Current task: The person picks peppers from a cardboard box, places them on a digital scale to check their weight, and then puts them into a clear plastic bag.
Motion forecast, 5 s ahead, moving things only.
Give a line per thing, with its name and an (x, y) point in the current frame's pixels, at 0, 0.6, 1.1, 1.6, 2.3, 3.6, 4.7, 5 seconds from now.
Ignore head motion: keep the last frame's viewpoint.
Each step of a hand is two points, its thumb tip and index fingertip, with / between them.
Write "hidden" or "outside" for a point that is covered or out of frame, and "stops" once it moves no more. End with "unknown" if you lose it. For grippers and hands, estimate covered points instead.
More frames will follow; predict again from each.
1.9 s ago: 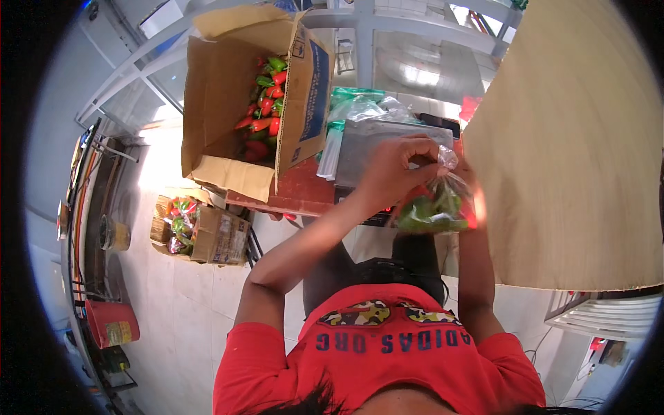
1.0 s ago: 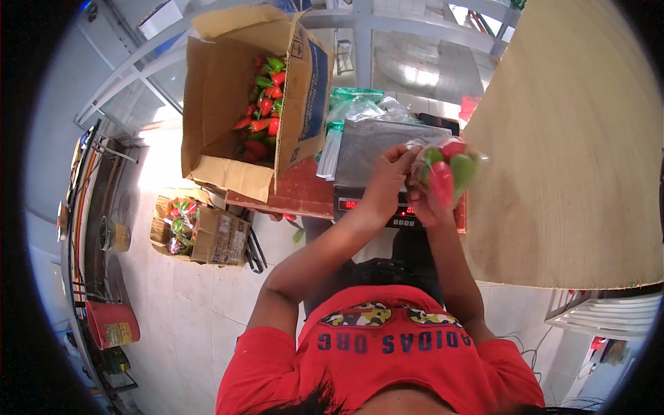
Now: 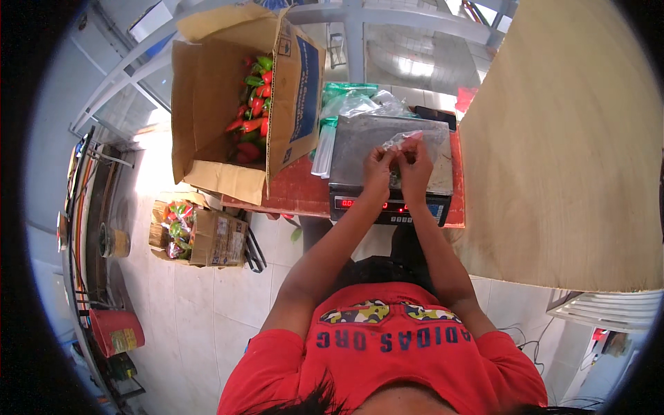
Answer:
clear plastic bag filled with peppers: (402, 156) (398, 161) (395, 164) (393, 165) (392, 163) (403, 165) (391, 187) (391, 182)
left hand: (395, 148)/(395, 152) (390, 140)/(391, 150) (389, 142)/(391, 150) (382, 141)/(395, 149) (377, 147)/(395, 147) (398, 151)/(398, 145) (391, 144)/(391, 142) (391, 159)/(393, 154)

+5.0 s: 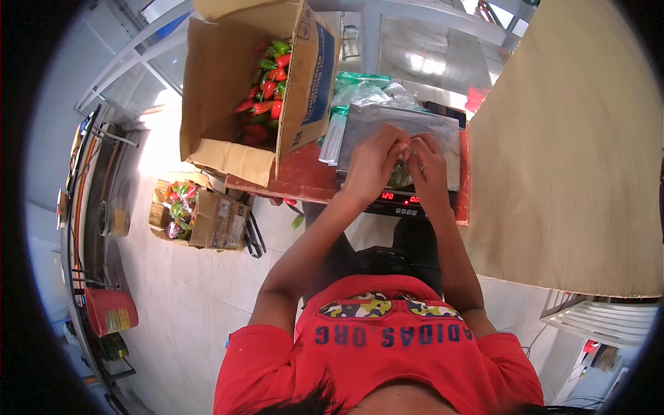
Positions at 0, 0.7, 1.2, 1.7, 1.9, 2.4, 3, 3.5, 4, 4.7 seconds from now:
clear plastic bag filled with peppers: (400, 171) (246, 229) (169, 209) hidden hidden hidden hidden hidden hidden hidden
empty clear plastic bag: hidden hidden hidden hidden hidden hidden (372, 92) (374, 150) (392, 172) (405, 164)
left hand: (402, 148)/(405, 144) (220, 213)/(221, 212) (200, 217)/(199, 215) (322, 164)/(320, 153) (329, 160)/(327, 148) (365, 121)/(367, 113) (364, 82)/(363, 74) (390, 96)/(385, 109) (398, 129)/(399, 133) (378, 142)/(387, 144)
right hand: (408, 153)/(409, 146) (438, 177)/(433, 170) (436, 177)/(430, 172) (443, 181)/(437, 177) (446, 185)/(440, 182) (449, 184)/(443, 181) (436, 175)/(435, 166) (389, 140)/(398, 116) (416, 142)/(418, 133) (468, 127)/(455, 124)

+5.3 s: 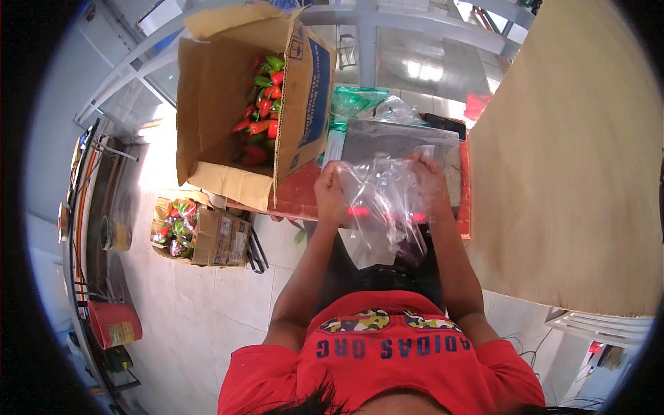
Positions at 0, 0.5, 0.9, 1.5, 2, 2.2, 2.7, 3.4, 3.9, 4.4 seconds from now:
empty clear plastic bag: (371, 205) (355, 212) (360, 195) (403, 175) (412, 176) (407, 184) (394, 200) (394, 213) (396, 218) (400, 202)
empty clear plastic bag: (407, 197) (370, 106) (360, 94) stops
left hand: (341, 171)/(350, 169) (321, 196)/(331, 194) (355, 178)/(357, 187) (372, 170)/(372, 172) (368, 170)/(369, 173) (366, 165)/(367, 167) (390, 163)/(390, 163) (388, 176)/(388, 181) (393, 178)/(393, 180) (382, 153)/(389, 166)
right hand: (413, 161)/(407, 155) (388, 95)/(397, 93) (368, 175)/(362, 147) (434, 155)/(423, 153) (455, 168)/(449, 160) (448, 184)/(443, 172) (398, 176)/(400, 172) (408, 164)/(406, 170) (411, 164)/(410, 171) (410, 172)/(408, 180)

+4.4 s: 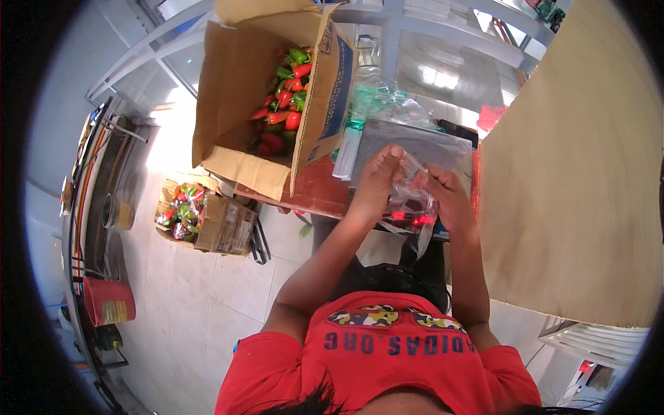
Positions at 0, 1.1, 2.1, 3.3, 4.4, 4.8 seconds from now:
empty clear plastic bag: (411, 202) (400, 191) (412, 209) (439, 201) (454, 195) (481, 198)
handful of red and green peppers: hidden hidden hidden hidden (236, 73) (407, 146)
left hand: (398, 153)/(403, 166) (385, 169)/(393, 176) (388, 195)/(395, 201) (293, 134)/(295, 107) (244, 66)/(240, 65) (422, 149)/(413, 143)
right hand: (422, 174)/(421, 181) (434, 179)/(425, 183) (457, 186)/(447, 198) (482, 180)/(478, 189) (501, 178)/(495, 182) (529, 190)/(523, 192)

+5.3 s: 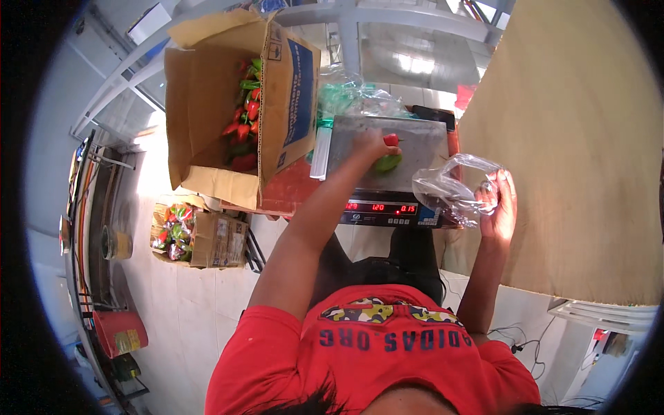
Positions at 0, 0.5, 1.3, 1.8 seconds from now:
empty clear plastic bag: (454, 189) (447, 187) (437, 178) (445, 185)
handful of red and green peppers: (387, 153) (388, 152) (367, 152) (367, 152)
left hand: (399, 154)/(379, 142) (403, 153)/(377, 133) (233, 122)/(233, 114) (250, 125)/(244, 114)
right hand: (505, 172)/(498, 177) (496, 168)/(487, 173) (483, 161)/(476, 164) (489, 168)/(481, 171)

